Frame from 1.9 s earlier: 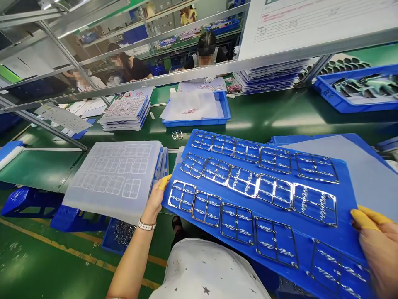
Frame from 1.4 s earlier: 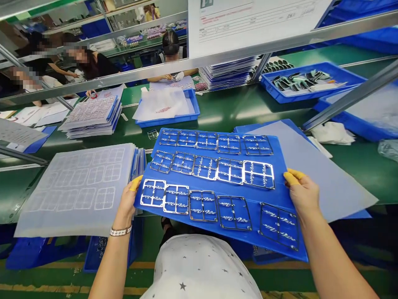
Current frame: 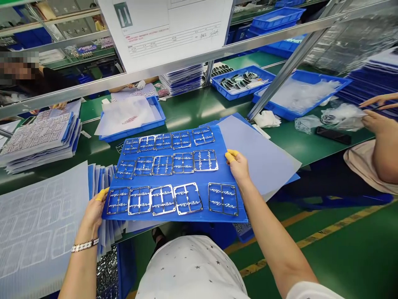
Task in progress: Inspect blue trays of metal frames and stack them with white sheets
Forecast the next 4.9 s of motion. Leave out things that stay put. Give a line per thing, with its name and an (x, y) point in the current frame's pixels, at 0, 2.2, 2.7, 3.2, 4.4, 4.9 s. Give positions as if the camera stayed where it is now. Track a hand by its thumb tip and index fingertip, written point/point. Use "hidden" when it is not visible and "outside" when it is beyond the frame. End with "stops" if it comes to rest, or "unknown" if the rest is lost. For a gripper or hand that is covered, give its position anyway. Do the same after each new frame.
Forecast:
blue tray of metal frames: (171, 173) (178, 191) (179, 195) (177, 195) (192, 199) (196, 200)
right hand: (224, 152)/(223, 152) (244, 172)/(238, 171) (243, 171)/(237, 171) (245, 171)/(240, 171) (255, 178)/(252, 176) (257, 181)/(257, 178)

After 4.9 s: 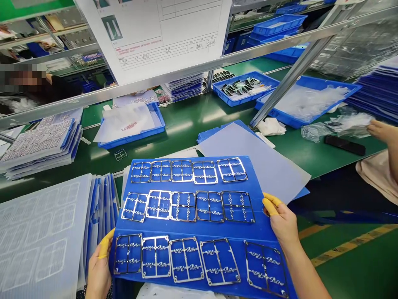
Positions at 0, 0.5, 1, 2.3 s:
blue tray of metal frames: (193, 218) (196, 217) (196, 217) (201, 215)

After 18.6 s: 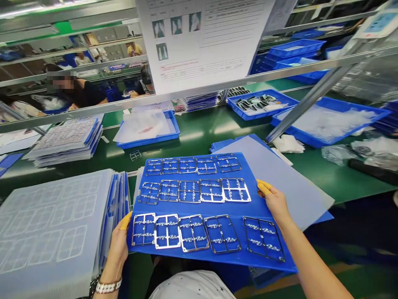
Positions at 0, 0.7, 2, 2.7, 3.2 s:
blue tray of metal frames: (199, 203) (202, 202) (203, 193) (181, 179) (177, 190)
left hand: (132, 218)/(132, 212) (135, 213)/(135, 208) (137, 195)/(140, 195) (126, 196)/(129, 194) (126, 209)/(127, 208)
right hand: (255, 184)/(252, 181) (257, 184)/(255, 181) (251, 177)/(253, 176) (229, 162)/(227, 161) (220, 175)/(218, 173)

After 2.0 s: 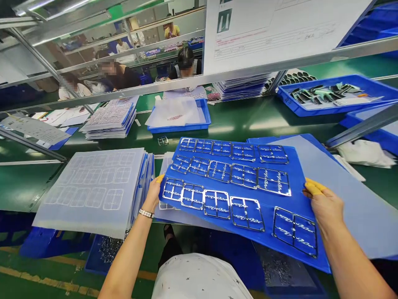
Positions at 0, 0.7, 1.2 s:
blue tray of metal frames: (233, 187) (209, 169) (202, 179)
left hand: (165, 175)/(167, 175) (155, 174)/(157, 173) (153, 185)/(153, 185)
right hand: (301, 182)/(303, 182) (272, 161)/(268, 159) (255, 173)/(251, 171)

